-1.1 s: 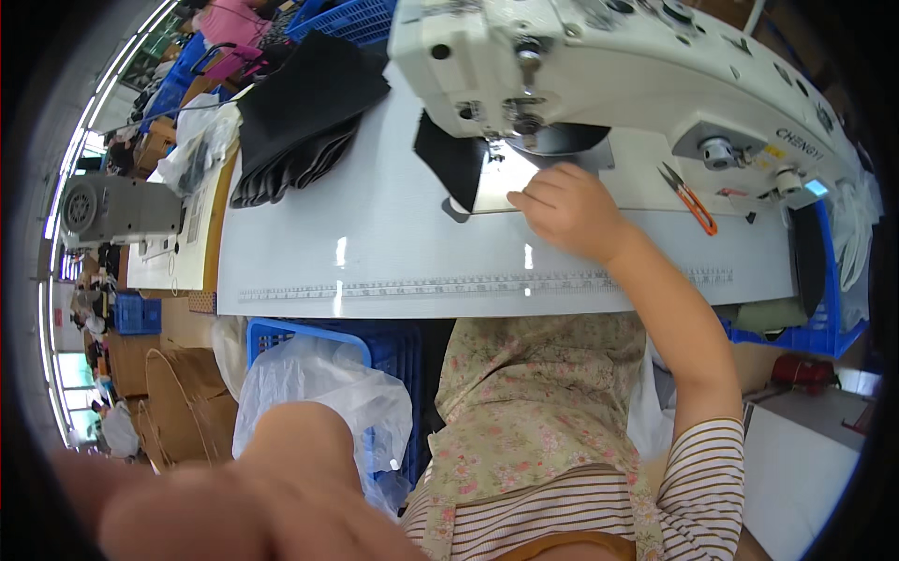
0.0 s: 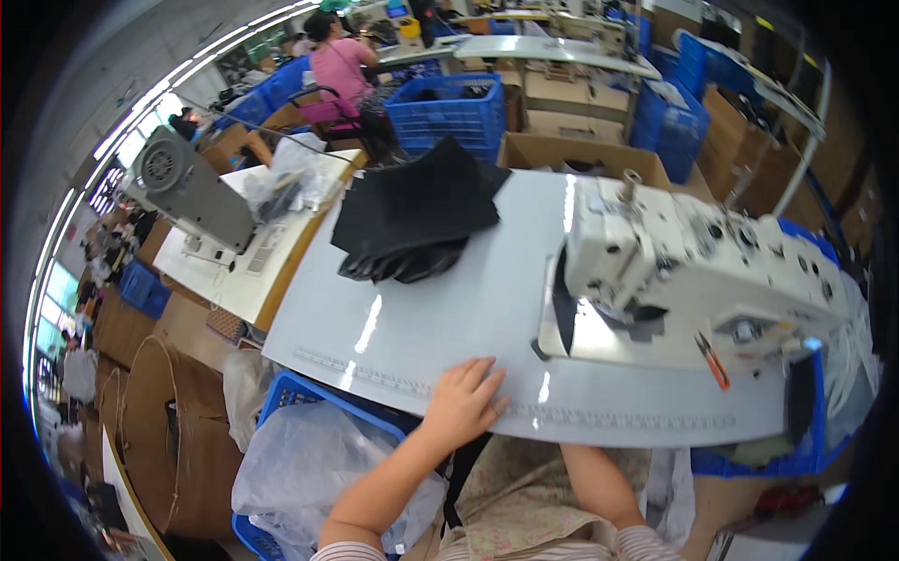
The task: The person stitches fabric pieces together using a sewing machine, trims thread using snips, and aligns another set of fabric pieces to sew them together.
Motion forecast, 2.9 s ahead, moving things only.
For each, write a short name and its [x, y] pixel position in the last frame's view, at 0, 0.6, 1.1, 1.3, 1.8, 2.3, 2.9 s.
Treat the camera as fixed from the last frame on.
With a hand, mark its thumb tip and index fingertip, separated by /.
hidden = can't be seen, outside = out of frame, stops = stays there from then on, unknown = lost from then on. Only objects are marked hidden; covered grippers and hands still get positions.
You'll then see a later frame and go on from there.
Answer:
left hand: [504, 400]/[502, 371] [497, 390]/[495, 375] [499, 396]/[497, 381] [499, 396]/[497, 382] [496, 391]/[495, 380] [493, 396]/[494, 386] [566, 485]/[571, 474]
right hand: [520, 357]/[517, 344] [406, 366]/[398, 360] [429, 367]/[422, 360] [441, 364]/[434, 358] [456, 359]/[450, 352] [525, 410]/[522, 403] [584, 491]/[586, 479]

